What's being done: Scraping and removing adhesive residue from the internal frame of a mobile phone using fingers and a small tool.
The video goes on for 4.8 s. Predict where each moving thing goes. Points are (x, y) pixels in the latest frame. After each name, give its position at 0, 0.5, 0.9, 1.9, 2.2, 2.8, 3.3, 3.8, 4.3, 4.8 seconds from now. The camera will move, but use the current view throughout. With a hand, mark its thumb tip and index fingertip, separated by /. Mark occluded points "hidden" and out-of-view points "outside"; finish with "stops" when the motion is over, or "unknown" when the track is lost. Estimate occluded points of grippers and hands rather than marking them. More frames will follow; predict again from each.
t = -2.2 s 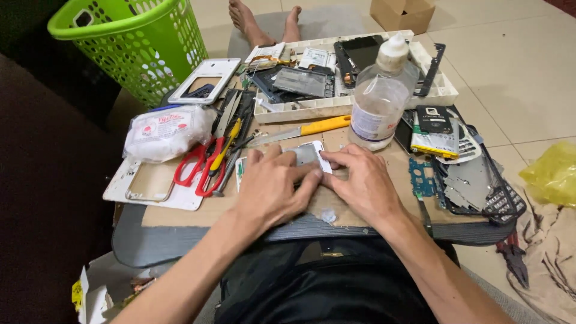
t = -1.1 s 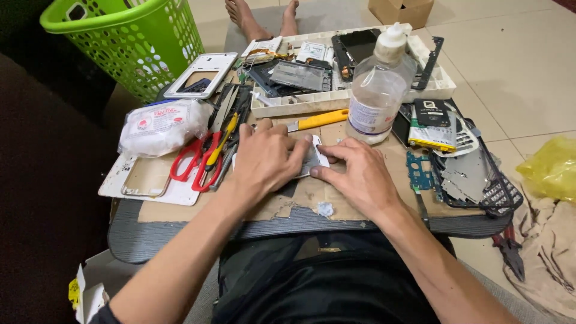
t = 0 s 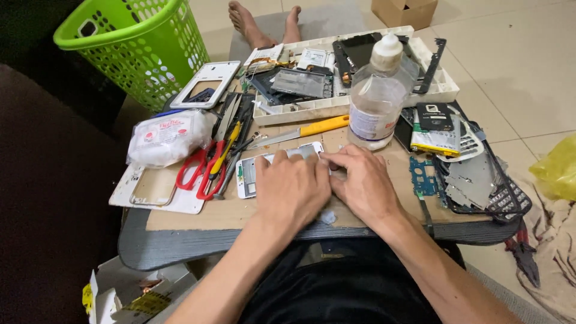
left hand: (321, 162)/(313, 170) (290, 160)/(282, 170) (289, 158)/(280, 167) (308, 170)/(316, 169) (311, 174)/(316, 171) (324, 182)/(320, 172) (328, 185)/(323, 173) (328, 184)/(323, 174) (330, 173)/(322, 171) (330, 174)/(324, 177)
right hand: (324, 178)/(321, 160) (318, 179)/(323, 159) (321, 179)/(326, 158) (315, 195)/(326, 150) (320, 192)/(324, 149) (349, 183)/(323, 150) (357, 183)/(324, 150) (347, 183)/(323, 153) (339, 183)/(322, 155) (340, 185)/(324, 155)

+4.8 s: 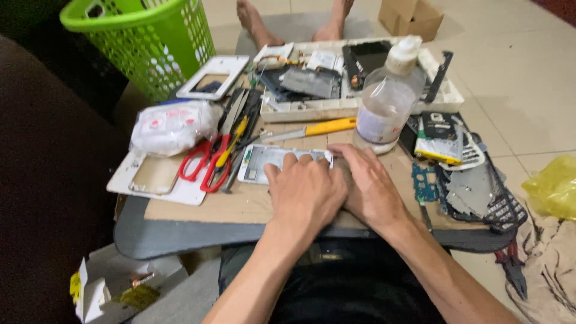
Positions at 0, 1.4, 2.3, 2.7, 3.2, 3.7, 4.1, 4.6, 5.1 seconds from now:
left hand: (332, 174)/(325, 176) (303, 165)/(302, 166) (318, 171)/(321, 166) (279, 162)/(279, 172) (295, 165)/(293, 170) (296, 168)/(297, 162) (269, 161)/(276, 155) (289, 162)/(292, 160) (287, 157)/(290, 160)
right hand: (341, 185)/(327, 155) (311, 192)/(328, 144) (319, 187)/(325, 144) (307, 192)/(330, 145) (302, 192)/(327, 148) (307, 191)/(328, 146) (312, 190)/(326, 147) (298, 194)/(325, 158) (298, 194)/(324, 157)

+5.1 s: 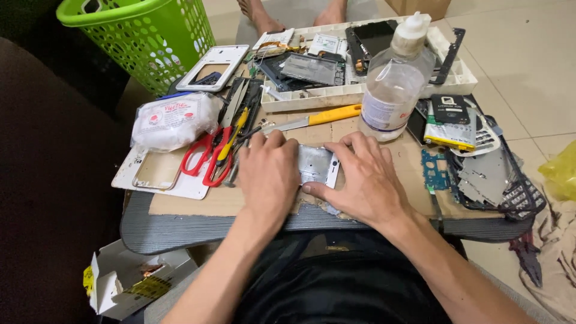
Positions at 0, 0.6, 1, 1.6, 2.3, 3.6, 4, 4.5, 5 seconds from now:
left hand: (290, 147)/(294, 151) (284, 144)/(284, 149) (297, 147)/(297, 154) (284, 143)/(286, 150) (293, 142)/(294, 148) (281, 142)/(280, 142) (279, 147)/(281, 145) (268, 139)/(267, 137) (277, 150)/(280, 146)

